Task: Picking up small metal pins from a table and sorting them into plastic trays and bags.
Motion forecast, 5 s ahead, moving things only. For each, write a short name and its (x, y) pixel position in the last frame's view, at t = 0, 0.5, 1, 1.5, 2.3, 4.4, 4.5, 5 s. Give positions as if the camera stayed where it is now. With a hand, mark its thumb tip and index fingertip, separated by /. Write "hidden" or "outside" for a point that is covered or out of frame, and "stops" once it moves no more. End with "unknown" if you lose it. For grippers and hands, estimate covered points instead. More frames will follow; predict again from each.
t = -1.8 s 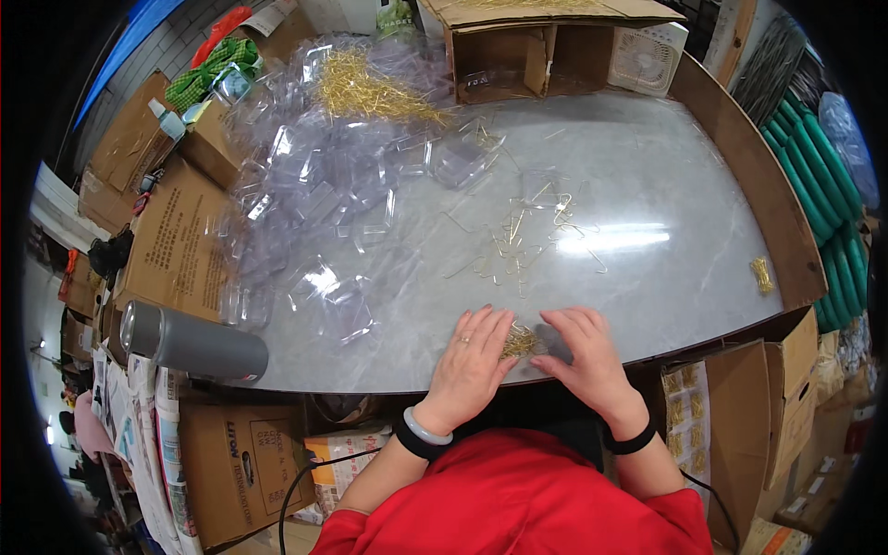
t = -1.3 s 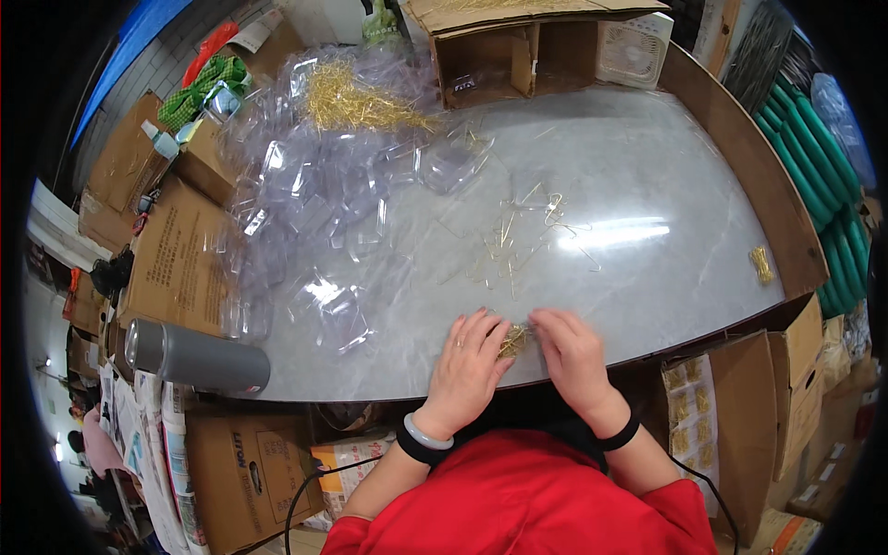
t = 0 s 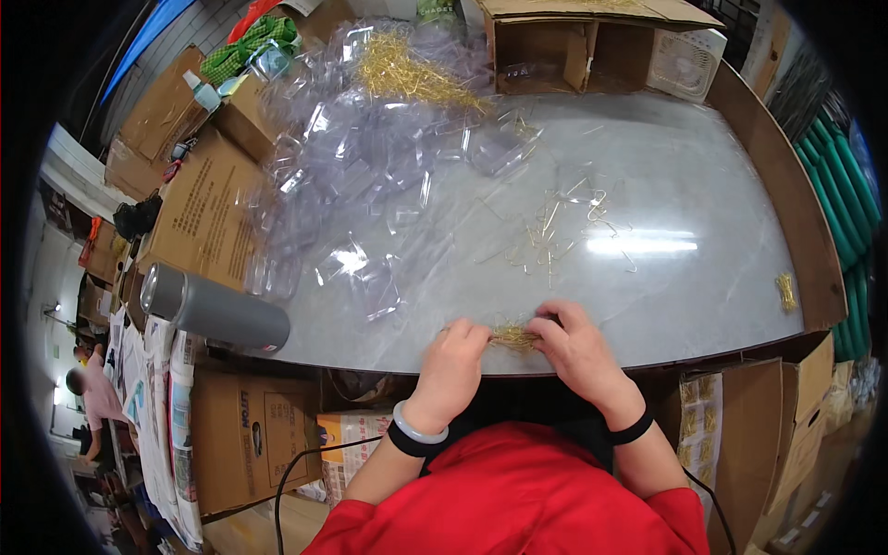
bunch of gold pins: (511, 336) (515, 327) (522, 325) (522, 330) (545, 327) (515, 321) (518, 323) (530, 333)
left hand: (482, 345)/(486, 336) (491, 338)/(493, 310) (504, 338)/(506, 320) (507, 350)/(507, 310) (533, 344)/(538, 312) (504, 339)/(494, 295) (504, 359)/(495, 309) (516, 351)/(517, 318)
right hand: (540, 350)/(531, 325) (547, 340)/(532, 313) (540, 340)/(531, 314) (535, 349)/(529, 312) (554, 356)/(554, 294) (531, 349)/(531, 318) stops

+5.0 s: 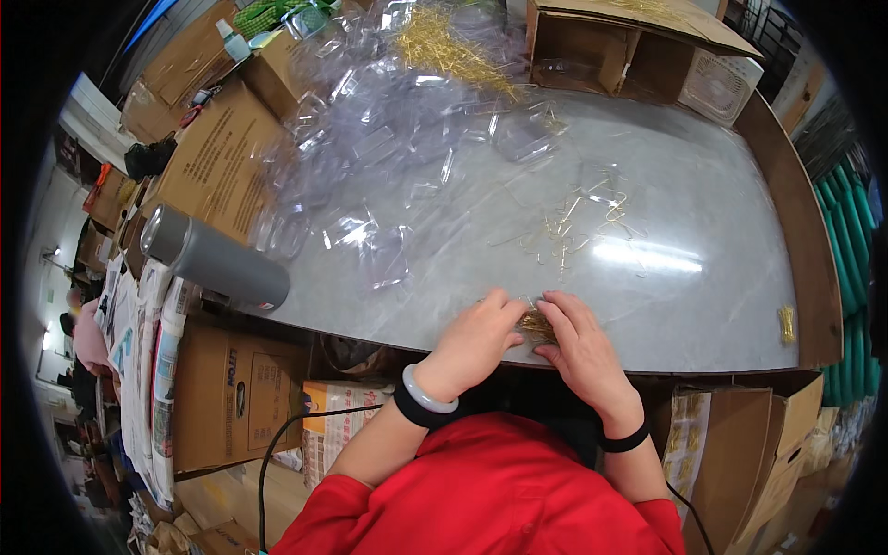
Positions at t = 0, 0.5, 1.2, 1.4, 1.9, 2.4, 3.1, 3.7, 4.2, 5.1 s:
bunch of gold pins: (534, 323) (531, 320) (561, 332) (564, 328) (561, 331) (553, 328) (549, 326) (536, 329) (527, 322) (533, 319)
left hand: (517, 340)/(524, 306) (502, 320)/(525, 288) (543, 351)/(562, 299) (545, 343)/(559, 309) (544, 345)/(557, 306) (544, 340)/(549, 293) (542, 346)/(551, 297) (527, 342)/(541, 285) (530, 360)/(507, 305) (357, 282)/(344, 277)
right hand: (541, 348)/(542, 310) (542, 343)/(538, 312) (563, 351)/(585, 291) (573, 349)/(590, 304) (584, 343)/(590, 335) (575, 345)/(575, 304) (562, 336)/(560, 298) (549, 342)/(545, 306) (551, 341)/(541, 310) (554, 330)/(548, 308)

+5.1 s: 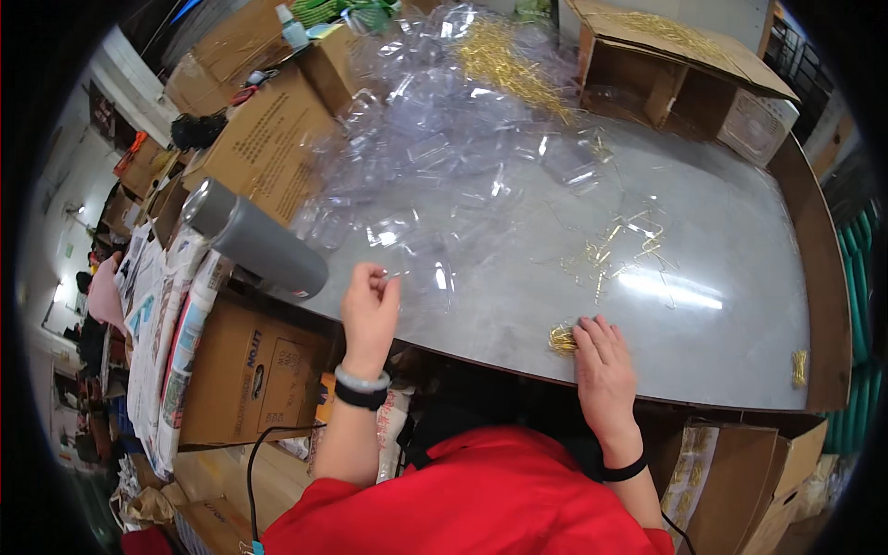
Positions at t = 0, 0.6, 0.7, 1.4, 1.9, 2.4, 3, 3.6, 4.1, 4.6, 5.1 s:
bunch of gold pins: (563, 339) (559, 343) (553, 348) (520, 404) (540, 359) (551, 357) (551, 347) (538, 327) (537, 329) (537, 331) (524, 306)
clear plastic tray: (393, 269) (516, 410) (534, 404) (518, 416) (540, 360) (550, 360) (552, 343) (540, 323) (540, 326) (539, 328) (527, 307)
small batch of thin gold pins: (610, 253) (610, 253) (610, 253) (610, 253) (610, 253) (610, 253) (610, 253) (610, 253) (614, 249) (588, 271) (632, 319)
clear plastic lid: (640, 211) (640, 211) (640, 211) (640, 211) (640, 211) (640, 211) (640, 211) (641, 178) stops
left hand: (396, 283)/(384, 276) (500, 392)/(500, 391) (506, 382)/(519, 382) (510, 379)/(534, 380) (544, 371)/(542, 324) (542, 384)/(546, 332) (536, 372)/(537, 322) (529, 357)/(523, 308) unknown
right hand: (582, 351)/(579, 330) (580, 356)/(575, 329) (577, 361)/(570, 333) (541, 414)/(529, 388) (560, 361)/(556, 337) (563, 389)/(571, 349) (607, 351)/(614, 316) (639, 200)/(661, 176) (626, 249)/(640, 209) (573, 299)/(553, 266) (653, 340)/(679, 296)

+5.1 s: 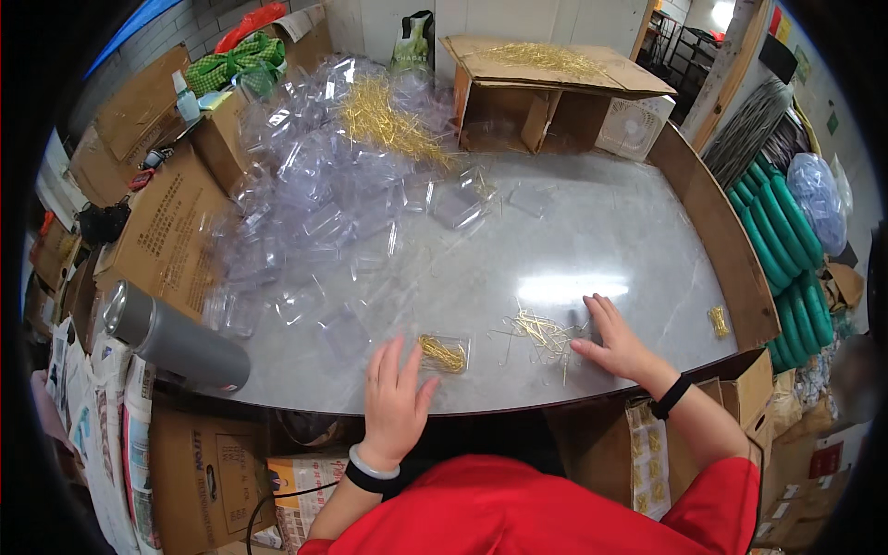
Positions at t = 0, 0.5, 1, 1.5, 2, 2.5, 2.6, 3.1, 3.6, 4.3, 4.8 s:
bunch of gold pins: (441, 354) (432, 333) stops
clear plastic tray: (444, 354) (432, 334) stops
small batch of thin gold pins: (544, 336) (509, 327) (510, 339) (513, 353) (513, 359) (516, 365) (514, 367) (497, 370) (483, 373) (503, 370) (507, 373)
left hand: (429, 383)/(418, 350) (527, 402)/(489, 348) (508, 383)/(498, 342) (490, 375)/(489, 334) (507, 379)/(497, 335) (503, 384)/(501, 350) (503, 387)/(503, 353) (487, 387)/(490, 347) (457, 391)/(456, 379) (480, 382)/(489, 360) (490, 390)/(496, 356)
right hand: (569, 347)/(582, 300) (514, 358)/(536, 317) (510, 328)/(513, 303) (528, 381)/(501, 334) (515, 372)/(507, 342) (542, 375)/(538, 365) (536, 374)/(532, 365) (506, 389)/(503, 357) (504, 384)/(498, 361) (523, 377)/(511, 353) (516, 392)/(512, 333)

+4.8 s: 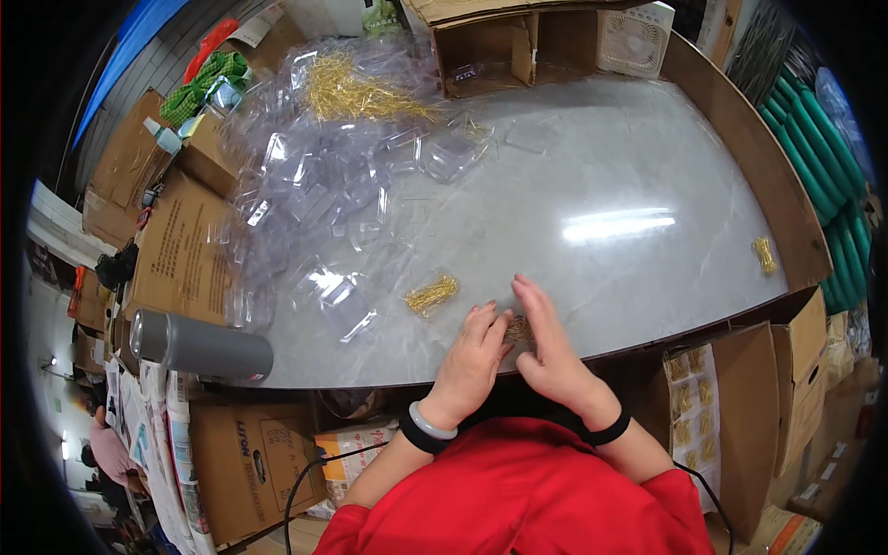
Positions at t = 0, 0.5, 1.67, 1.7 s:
small batch of thin gold pins: (518, 330) (507, 333) (493, 335) (493, 336)
left hand: (507, 349)/(508, 312) (500, 350)/(491, 298) (482, 350)/(481, 337) (483, 350)/(481, 333)
right hand: (531, 350)/(517, 287) (513, 348)/(509, 298) (514, 349)/(503, 326) (514, 347)/(503, 322)

